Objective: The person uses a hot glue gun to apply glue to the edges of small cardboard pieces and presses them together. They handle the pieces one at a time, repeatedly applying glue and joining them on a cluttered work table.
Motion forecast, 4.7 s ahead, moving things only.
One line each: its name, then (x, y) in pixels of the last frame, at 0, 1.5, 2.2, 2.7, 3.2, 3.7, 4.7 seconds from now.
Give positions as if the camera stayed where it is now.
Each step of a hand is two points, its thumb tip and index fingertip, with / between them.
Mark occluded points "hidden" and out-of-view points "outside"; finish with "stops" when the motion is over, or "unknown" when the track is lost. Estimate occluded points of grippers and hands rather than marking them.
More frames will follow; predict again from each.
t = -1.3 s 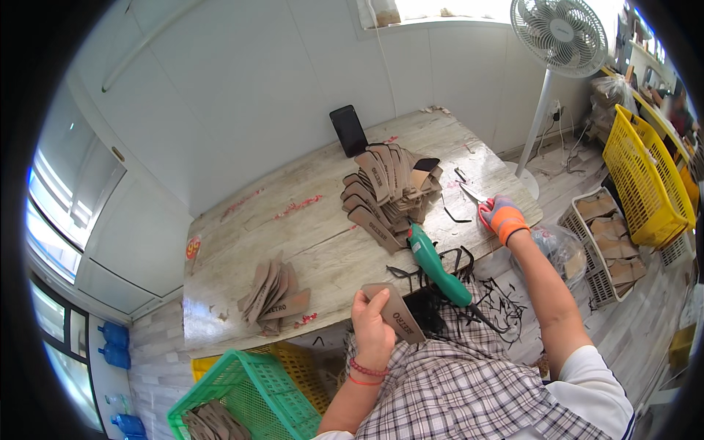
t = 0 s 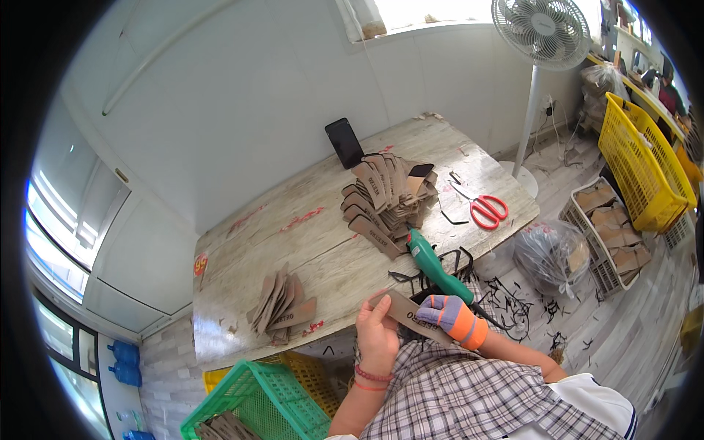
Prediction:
green electric hand tool: (435, 268) (435, 268) (435, 268) (435, 268) (432, 266) (430, 262) (449, 277)
brown printed piece: (411, 316) (419, 285) (401, 322) (399, 309) (269, 214) (253, 202) (253, 202)
brown printed piece: (375, 236) (375, 236) (375, 236) (375, 236) (375, 236) (375, 237) (383, 278)
left hand: (387, 297)/(383, 291) (402, 276)/(402, 271) (386, 311)/(391, 307) (410, 308)/(413, 313) (288, 221)/(292, 227) (369, 230)/(349, 227) (365, 265)/(365, 264)
right hand: (417, 312)/(416, 316) (439, 310)/(436, 295) (423, 329)/(422, 328) (432, 317)/(432, 320) (459, 296)/(463, 279) (446, 298)/(453, 262) (452, 300)/(454, 282)

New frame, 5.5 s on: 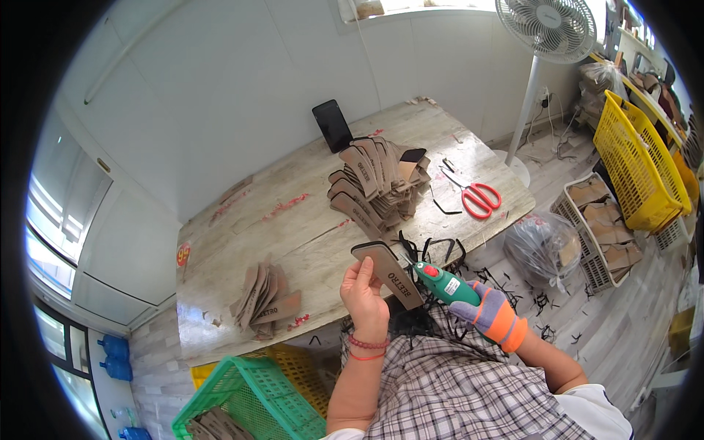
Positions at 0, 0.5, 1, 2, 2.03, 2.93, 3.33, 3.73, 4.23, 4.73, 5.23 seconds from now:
green electric hand tool: (449, 288) (454, 293) (458, 289) (459, 291) (459, 291) (464, 288) (461, 291) (473, 285) (464, 287) (445, 276) (453, 281)
brown printed piece: (392, 275) (405, 273) (416, 275) (404, 274) (405, 274) (398, 281) (384, 277) (267, 283) (256, 287) stops
brown printed piece: (356, 214) (356, 214) (356, 214) (356, 214) (356, 214) (356, 214) (356, 214) (356, 214) (354, 217) (372, 250) (407, 257)
left hand: (367, 260)/(366, 260) (380, 259)/(379, 259) (393, 261)/(394, 263) (392, 262)/(392, 257) (393, 263)/(394, 258) (403, 268)/(403, 264) (405, 270)/(402, 270) (263, 264)/(258, 260) (351, 202)/(334, 209) (351, 232)/(351, 232) (382, 244)/(382, 243)
right hand: (451, 308)/(457, 294) (451, 315)/(460, 296) (457, 311)/(465, 294) (456, 314)/(464, 291) (456, 314)/(464, 291) (464, 311)/(469, 287) (463, 314)/(468, 291) (471, 307)/(475, 296) (463, 308)/(470, 296) (445, 295)/(454, 282) (449, 301)/(459, 282)

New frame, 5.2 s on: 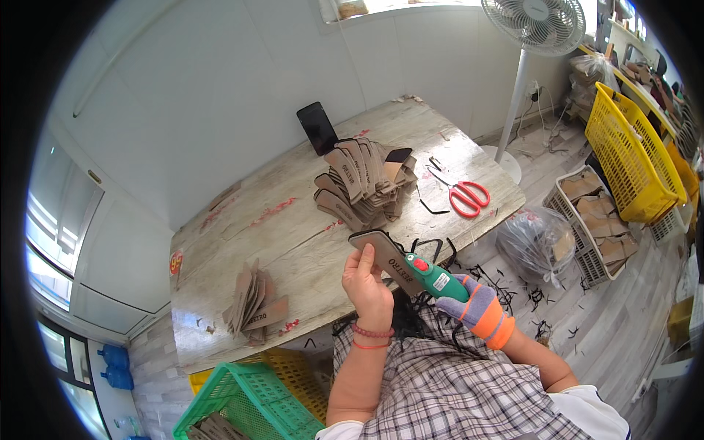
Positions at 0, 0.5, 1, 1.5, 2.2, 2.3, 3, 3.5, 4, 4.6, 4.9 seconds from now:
green electric hand tool: (440, 283) (445, 276) (448, 278) (450, 276) (456, 277) (456, 277) (453, 283) (446, 289) (448, 284) (453, 288) (454, 286)
brown printed piece: (389, 262) (407, 271) (393, 268) (401, 272) (379, 271) (378, 269) (237, 295) hidden hidden hidden hidden
small pile of brown pieces: (254, 305) (254, 305) (254, 305) (254, 305) (254, 305) (254, 305) (254, 305) (252, 291) (248, 278) stops
left hand: (367, 247)/(367, 246) (384, 253)/(385, 252) (384, 250)/(386, 244) (397, 260)/(400, 255) (394, 257)/(394, 253) (395, 256)/(394, 252) (240, 278)/(238, 274) (273, 309)/(239, 282) (314, 225)/(302, 224) (334, 172)/(308, 168) (375, 165)/(355, 147)
right hand: (437, 303)/(448, 283) (443, 299)/(452, 280) (447, 301)/(453, 282) (449, 300)/(454, 280) (457, 300)/(460, 280) (456, 299)/(461, 279) (455, 302)/(456, 288) (447, 306)/(451, 293) (450, 303)/(455, 290) (451, 304)/(460, 289) (454, 303)/(462, 290)

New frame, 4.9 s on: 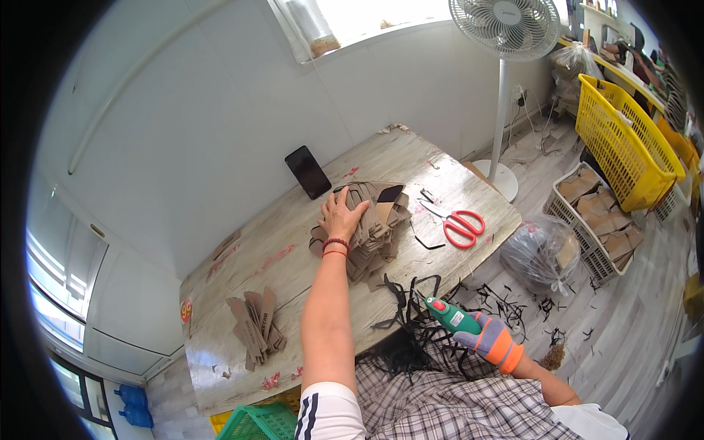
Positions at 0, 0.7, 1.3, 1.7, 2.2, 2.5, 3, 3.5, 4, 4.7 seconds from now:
green electric hand tool: (455, 319) (476, 321) (459, 328) (432, 333) (426, 335) (434, 333) (442, 325) (442, 331) stops
brown printed piece: hidden hidden (352, 317) (319, 325) (364, 326) (382, 325) (397, 332) (379, 325) (388, 332) (359, 333)
large pile of brown pieces: (364, 228) (383, 272) (375, 276) stops
left hand: (368, 204)/(347, 188) (379, 243)/(348, 225) (336, 303)/(319, 302) (294, 323)/(297, 325) (335, 317)/(336, 317) (353, 312)/(353, 314) (372, 312)/(374, 313) (367, 309)/(368, 306) (381, 315)/(382, 311) (374, 316)/(374, 313)
right hand: (456, 336)/(464, 321) (474, 340)/(479, 328) (461, 347)/(467, 329) (434, 356)/(442, 332) (428, 360)/(436, 332) (435, 357)/(441, 332) (441, 351)/(448, 324) (444, 357)/(450, 325) (442, 353)/(447, 322) (448, 355)/(450, 325)

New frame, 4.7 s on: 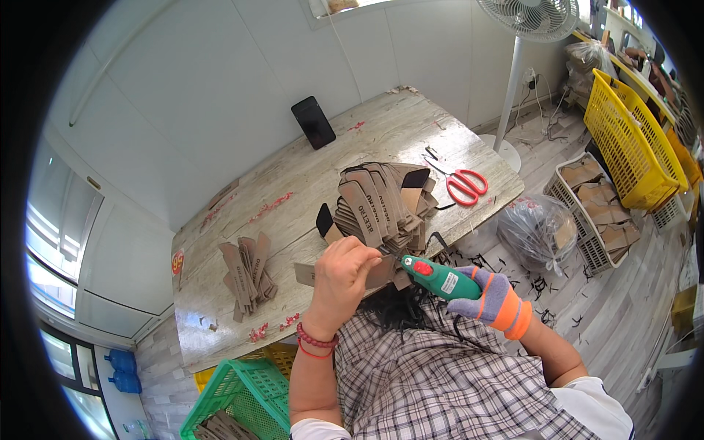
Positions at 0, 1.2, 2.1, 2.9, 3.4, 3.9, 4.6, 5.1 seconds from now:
green electric hand tool: (444, 282) (442, 289) (420, 283) (443, 270) (445, 272) (448, 271) (451, 272) (450, 277)
brown printed piece: (357, 273) (259, 285) stops
brown printed piece: hidden hidden (314, 270) (400, 267) (384, 264) (393, 265) (372, 267) (347, 258)
brown piece with tan and black backing: (330, 229) (340, 241) (302, 250) (327, 271) stops
left hand: (374, 258)/(374, 255) (339, 229)/(313, 220) (291, 257)/(293, 256) (378, 250)/(377, 252) (376, 248)/(376, 241) (390, 256)/(392, 248) (384, 256)/(383, 248) (383, 257)/(381, 252)
right hand: (448, 308)/(450, 278) (442, 311)/(450, 290) (420, 307)/(428, 281) (441, 296)/(449, 271) (446, 298)/(452, 274) (448, 297)/(452, 272) (451, 299)/(456, 270) (450, 303)/(455, 274)

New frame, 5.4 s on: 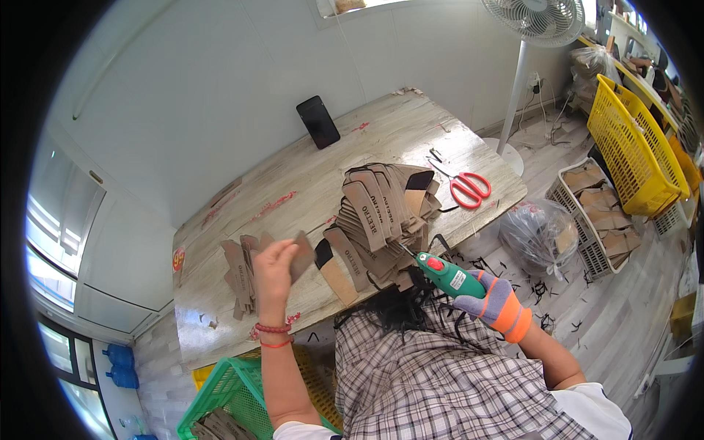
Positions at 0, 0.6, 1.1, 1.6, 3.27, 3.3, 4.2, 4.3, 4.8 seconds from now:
green electric hand tool: (453, 279) (443, 286) (425, 284) (446, 270) (456, 271) (456, 271) (444, 283) (439, 286) (439, 290)
brown printed piece: (284, 253) (251, 280) (251, 280) (251, 280) (251, 280) (251, 280) (251, 280) (251, 280) hidden
brown piece with tan and black backing: (334, 273) (321, 266) (339, 278) (398, 254) (388, 266) (387, 267) (309, 278) (305, 277) (278, 281)
left hand: (293, 251)/(294, 246) (330, 261)/(316, 263) (328, 257)/(331, 255) (379, 239)/(377, 241) (389, 255)/(391, 249) (388, 255)/(390, 249) (317, 270)/(317, 268) (308, 269)/(309, 266) (340, 242)/(317, 242)
right hand: (452, 305)/(458, 282) (445, 311)/(452, 288) (425, 309)/(435, 284) (444, 294)/(453, 273) (456, 298)/(460, 272) (456, 299)/(460, 273) (445, 306)/(451, 283) (442, 310)/(447, 286) (440, 313)/(447, 289)

